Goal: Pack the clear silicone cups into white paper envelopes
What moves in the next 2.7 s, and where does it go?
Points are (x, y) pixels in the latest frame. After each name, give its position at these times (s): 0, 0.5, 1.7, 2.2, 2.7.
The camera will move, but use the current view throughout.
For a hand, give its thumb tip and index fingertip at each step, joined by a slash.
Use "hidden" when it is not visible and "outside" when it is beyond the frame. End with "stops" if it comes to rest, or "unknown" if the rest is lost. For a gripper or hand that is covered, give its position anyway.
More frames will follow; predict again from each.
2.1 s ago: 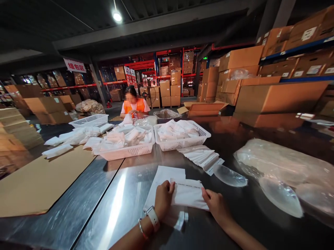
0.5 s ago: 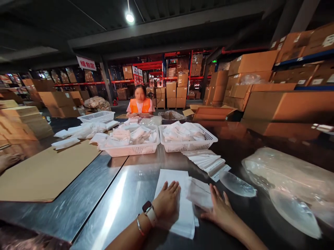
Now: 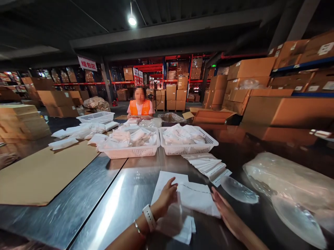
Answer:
white paper envelope: (198, 198) (202, 206) hidden hidden hidden
white paper envelope: (172, 205) (172, 205) (172, 205) (185, 198) (188, 197)
clear silicone cup: (297, 221) hidden (312, 228) hidden hidden
left hand: (177, 188)/(177, 179) (176, 194)/(179, 192) unknown
right hand: (213, 192)/(210, 186) (208, 186)/(208, 186) (266, 194)/(260, 190) unknown

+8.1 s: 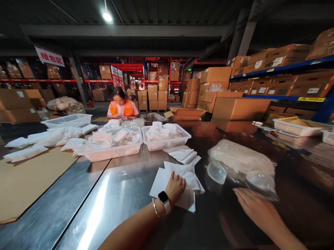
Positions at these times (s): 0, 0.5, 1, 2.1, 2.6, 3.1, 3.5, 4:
white paper envelope: (184, 176) (175, 184) (175, 184) (173, 186) (172, 181) (172, 180) (171, 182) (169, 183)
left hand: (181, 187)/(185, 182) (163, 190)/(174, 182) (165, 194)/(173, 187) (167, 196)/(172, 183) (164, 189)/(167, 191) (160, 174)/(157, 182) (155, 177)/(156, 181) (156, 179)/(160, 176)

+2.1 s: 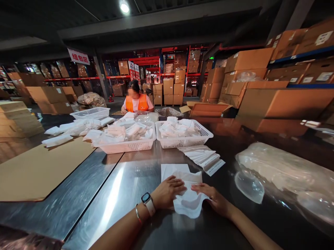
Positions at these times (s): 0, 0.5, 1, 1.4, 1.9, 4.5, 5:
white paper envelope: (189, 194) (189, 188) (188, 187) (186, 189) (184, 189) hidden hidden
left hand: (181, 204)/(188, 190) (178, 195)/(181, 198) (174, 178)/(170, 186) (168, 179)/(169, 185) (169, 182)/(173, 179) (171, 195)/(173, 196) (171, 194)/(173, 194)
right hand: (202, 198)/(190, 191) (208, 189)/(198, 188) (204, 186)/(202, 196) (199, 184)/(205, 197) (197, 185)/(205, 200) unknown

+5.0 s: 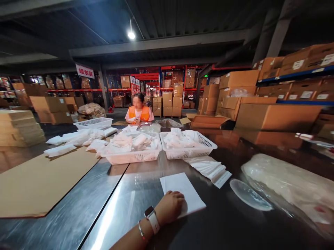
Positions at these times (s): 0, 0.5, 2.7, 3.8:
white paper envelope: (183, 194) (183, 194) (189, 190) (191, 190)
clear silicone cup: (250, 195) (250, 195) (189, 210) hidden
left hand: (181, 208)/(183, 209) (181, 212)/(183, 207) (181, 202)/(189, 190) (183, 200)/(178, 195)

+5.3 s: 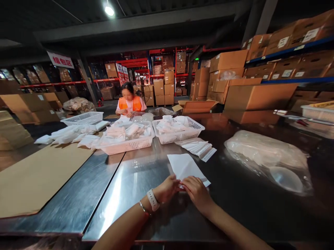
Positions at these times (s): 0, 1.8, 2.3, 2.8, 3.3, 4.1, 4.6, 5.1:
white paper envelope: (187, 170) (194, 181) (189, 182) (178, 177) (181, 173) (184, 176) stops
left hand: (185, 182)/(184, 180) (195, 199)/(188, 181) (180, 181)/(176, 182) (170, 175)/(180, 172) (175, 181)/(182, 176) (177, 181)/(186, 176) (174, 178)/(182, 173) (173, 178)/(180, 174)

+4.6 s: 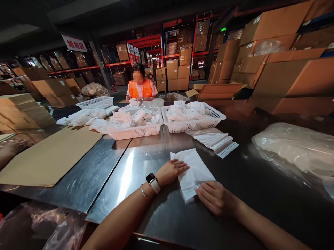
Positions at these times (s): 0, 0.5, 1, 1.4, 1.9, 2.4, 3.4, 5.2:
white paper envelope: (192, 172) (193, 174) (192, 171) (193, 167) (193, 163) (193, 162) (193, 163) hidden
left hand: (182, 171)/(191, 167) (181, 171)/(190, 168) (174, 169)/(183, 172) (182, 169)/(182, 176) (177, 158)/(178, 167) (178, 157)/(178, 168) (191, 175)/(194, 165) unknown
right hand: (200, 195)/(196, 193) (219, 167)/(208, 163) (209, 178)/(195, 171) (208, 173)/(198, 171) (210, 159)/(210, 169) (211, 159)/(208, 168) (204, 162)/(206, 171) unknown

